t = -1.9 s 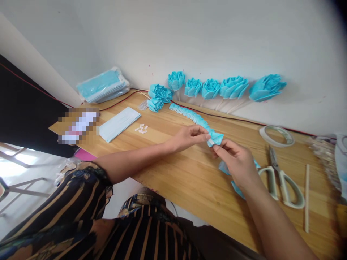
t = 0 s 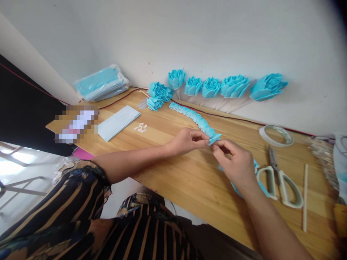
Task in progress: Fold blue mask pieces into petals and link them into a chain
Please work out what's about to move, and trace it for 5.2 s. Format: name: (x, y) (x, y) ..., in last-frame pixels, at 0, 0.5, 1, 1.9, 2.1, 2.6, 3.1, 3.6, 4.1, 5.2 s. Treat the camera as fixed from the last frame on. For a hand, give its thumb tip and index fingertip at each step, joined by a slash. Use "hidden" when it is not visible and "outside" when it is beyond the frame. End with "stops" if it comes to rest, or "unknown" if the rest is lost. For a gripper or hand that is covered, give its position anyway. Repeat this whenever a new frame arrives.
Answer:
left hand: (210, 143)/(209, 146) (210, 143)/(208, 146) (210, 143)/(209, 146) (210, 144)/(209, 147) (209, 144)/(209, 146) (210, 145)/(209, 147) (209, 135)/(204, 140) (214, 139)/(205, 141) (207, 130)/(205, 136) (208, 142)/(208, 143)
right hand: (214, 147)/(213, 150) (214, 146)/(213, 151) (214, 147)/(212, 151) (214, 148)/(212, 151) (213, 147)/(211, 150) (213, 148)/(211, 152) (219, 141)/(215, 141) (215, 144)/(215, 150) (215, 143)/(216, 150) (211, 146)/(212, 151)

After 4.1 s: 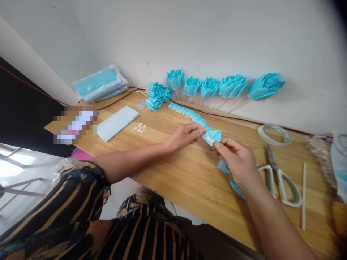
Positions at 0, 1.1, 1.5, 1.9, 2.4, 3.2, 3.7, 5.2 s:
left hand: (206, 130)/(204, 136) (206, 142)/(207, 142) (204, 143)/(205, 143) (206, 145)/(206, 143) (204, 144)/(206, 144) (207, 142)/(206, 145) (209, 132)/(205, 130) (206, 131)/(202, 135)

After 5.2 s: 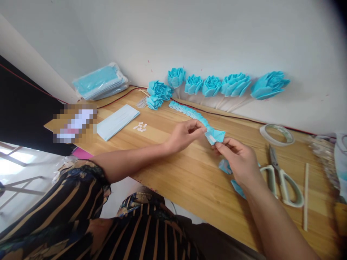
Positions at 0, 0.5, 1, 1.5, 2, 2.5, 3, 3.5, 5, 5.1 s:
small white tape backing strip: hidden hidden hidden hidden hidden hidden hidden hidden (194, 114) (181, 108)
left hand: (208, 130)/(204, 134) (212, 144)/(208, 142) (207, 143)/(206, 145) (210, 140)/(207, 143) (215, 141)/(207, 141) (214, 138)/(203, 141) (210, 141)/(210, 141) (212, 143)/(208, 145) (190, 112)/(191, 117) (176, 106)/(177, 110)

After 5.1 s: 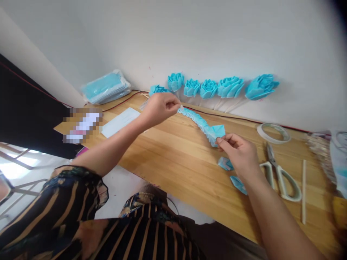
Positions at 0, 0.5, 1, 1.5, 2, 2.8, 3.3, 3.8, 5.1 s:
folded blue mask petal: (217, 132) (214, 132) (216, 132) (214, 133) (228, 132) (232, 144) (225, 145) (233, 140) (222, 146)
small white tape backing strip: (180, 109) (146, 125) hidden hidden hidden hidden hidden hidden hidden
left hand: (175, 107)/(176, 111) (144, 122)/(143, 126) (180, 129)/(183, 130) (213, 135)/(205, 140) (223, 133)/(218, 140) (211, 141)/(208, 143) (212, 142)/(208, 143) (210, 138)/(214, 139) (210, 141)/(212, 142)
right hand: (216, 139)/(218, 143) (213, 139)/(216, 143) (214, 138)/(217, 143) (218, 138)/(217, 139) (240, 127)/(240, 130) (240, 139)/(238, 143) (232, 141)/(231, 144) (241, 137)/(241, 141) (231, 143)/(230, 145)

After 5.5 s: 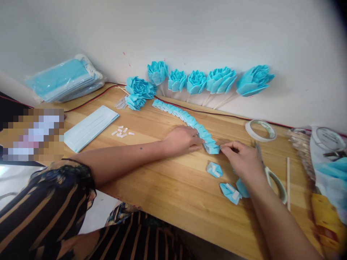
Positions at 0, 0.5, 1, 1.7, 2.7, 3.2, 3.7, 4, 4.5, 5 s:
right hand: (222, 146)/(220, 149) (222, 147)/(220, 151) (221, 146)/(219, 150) (226, 148)/(211, 146) (225, 147)/(209, 145) (223, 146)/(207, 145) (228, 148)/(209, 147) stops

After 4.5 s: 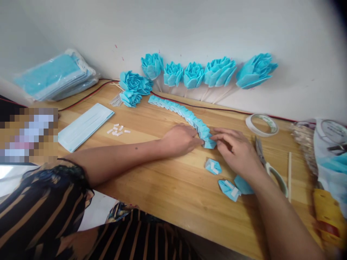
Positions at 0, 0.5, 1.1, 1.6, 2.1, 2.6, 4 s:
right hand: (219, 141)/(209, 140) (217, 144)/(209, 143) (219, 138)/(208, 136) (213, 137)/(206, 138) (224, 140)/(218, 139) (218, 143)/(215, 142) (227, 143)/(210, 142)

